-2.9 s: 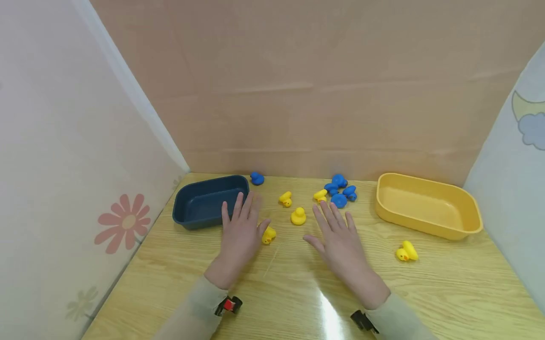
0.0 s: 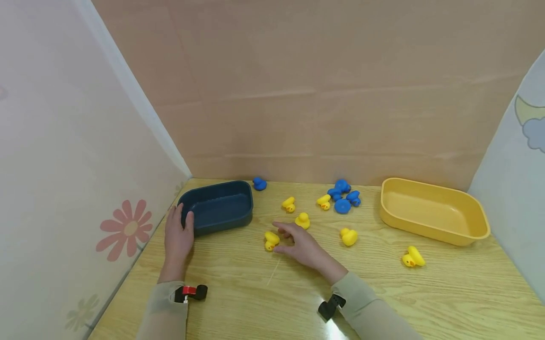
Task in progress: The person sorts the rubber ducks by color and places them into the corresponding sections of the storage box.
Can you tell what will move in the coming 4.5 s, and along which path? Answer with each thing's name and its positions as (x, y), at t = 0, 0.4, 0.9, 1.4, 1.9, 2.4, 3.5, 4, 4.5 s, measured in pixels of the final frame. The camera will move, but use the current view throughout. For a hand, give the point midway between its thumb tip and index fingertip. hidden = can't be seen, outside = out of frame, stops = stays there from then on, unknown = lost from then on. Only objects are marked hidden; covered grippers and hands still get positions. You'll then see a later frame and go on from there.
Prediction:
dark blue plastic tray: (215, 207) (216, 207) (223, 205) stops
yellow rubber duck: (272, 241) (272, 241) (272, 241) (271, 240) (274, 235) (274, 212) (251, 204) (243, 219) (243, 219)
right hand: (276, 238) (274, 241) (274, 243) (276, 242) (281, 237) (282, 214) (256, 207) (261, 205) (283, 207)

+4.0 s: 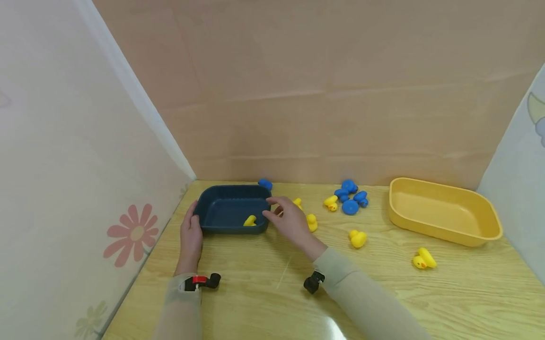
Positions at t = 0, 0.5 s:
right hand: (268, 208) (292, 209)

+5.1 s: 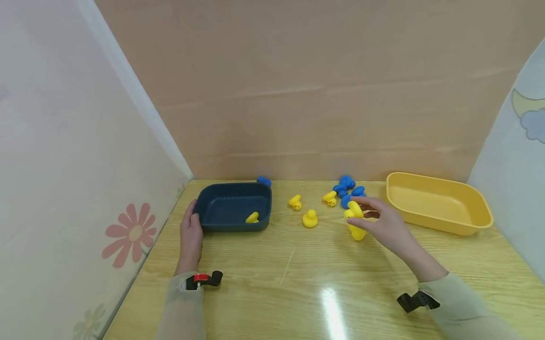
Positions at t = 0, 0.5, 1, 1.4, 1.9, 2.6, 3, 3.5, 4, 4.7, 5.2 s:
yellow rubber duck: (354, 212) (312, 208) (278, 206) (266, 207) (256, 203) stops
right hand: (356, 211) (313, 207) (280, 205) (268, 204) (264, 203) (292, 196) (298, 197) stops

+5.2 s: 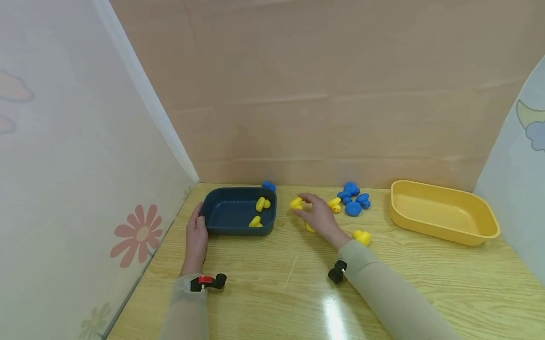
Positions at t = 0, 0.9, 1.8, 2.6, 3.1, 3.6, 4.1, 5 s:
yellow rubber duck: (296, 204) (274, 206) (261, 216) stops
right hand: (301, 204) (278, 207) (274, 207) (307, 202) (332, 199) (339, 200) (338, 204) (333, 207)

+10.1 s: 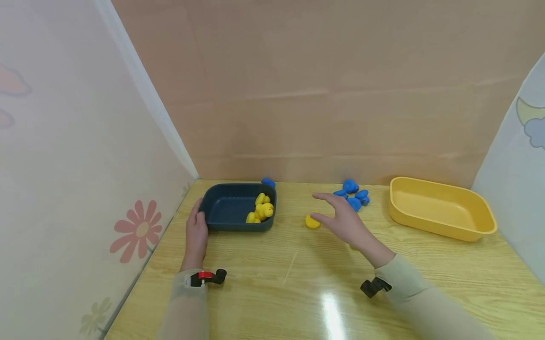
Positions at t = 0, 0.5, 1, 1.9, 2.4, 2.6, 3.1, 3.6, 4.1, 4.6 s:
yellow rubber duck: (359, 239) (359, 239) (359, 239) (358, 236) (358, 236) (358, 235) (349, 221) (313, 210) (284, 204) (266, 203)
right hand: (317, 206) (344, 219) (359, 232) (360, 238) (360, 237) (360, 237) (353, 221) (317, 210) (285, 205) (267, 204)

